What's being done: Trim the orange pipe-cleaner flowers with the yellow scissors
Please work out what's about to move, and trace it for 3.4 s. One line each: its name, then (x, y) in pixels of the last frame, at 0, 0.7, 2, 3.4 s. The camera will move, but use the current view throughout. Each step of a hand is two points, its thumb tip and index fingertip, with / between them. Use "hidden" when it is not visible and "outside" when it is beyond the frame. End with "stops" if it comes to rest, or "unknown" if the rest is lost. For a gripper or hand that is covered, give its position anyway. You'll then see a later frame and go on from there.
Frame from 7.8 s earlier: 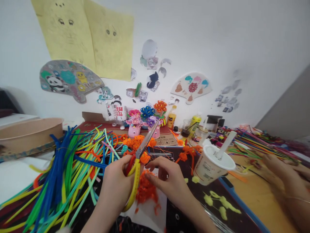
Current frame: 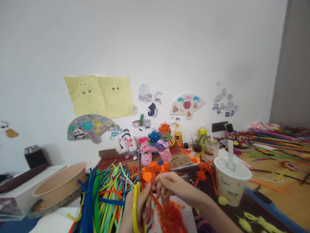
yellow-handled scissors: (139, 184) (153, 188) (145, 186) (129, 184)
orange pipe-cleaner flower: (151, 188) (167, 169) (169, 173) (153, 199)
left hand: (150, 182)/(153, 193) (163, 192)/(162, 202) (160, 185)/(157, 200) (141, 178)/(141, 199)
right hand: (159, 177)/(155, 192) (170, 168)/(167, 165) (170, 179)/(165, 168) (152, 208)/(152, 211)

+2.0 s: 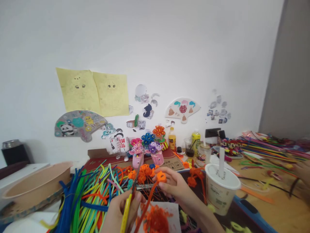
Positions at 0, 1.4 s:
yellow-handled scissors: (132, 193) (115, 190)
orange pipe-cleaner flower: (159, 179) (139, 208)
left hand: (147, 192)/(143, 208) (128, 183)/(126, 207)
right hand: (159, 186)/(155, 174) (137, 218)/(136, 220)

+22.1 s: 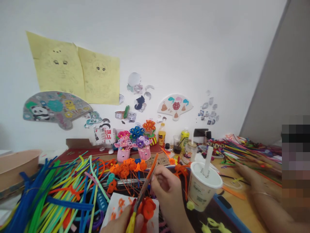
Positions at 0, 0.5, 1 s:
orange pipe-cleaner flower: (148, 201) (136, 208) (129, 227)
right hand: (150, 178)/(154, 186) (137, 197)/(142, 205) (126, 225)/(135, 227)

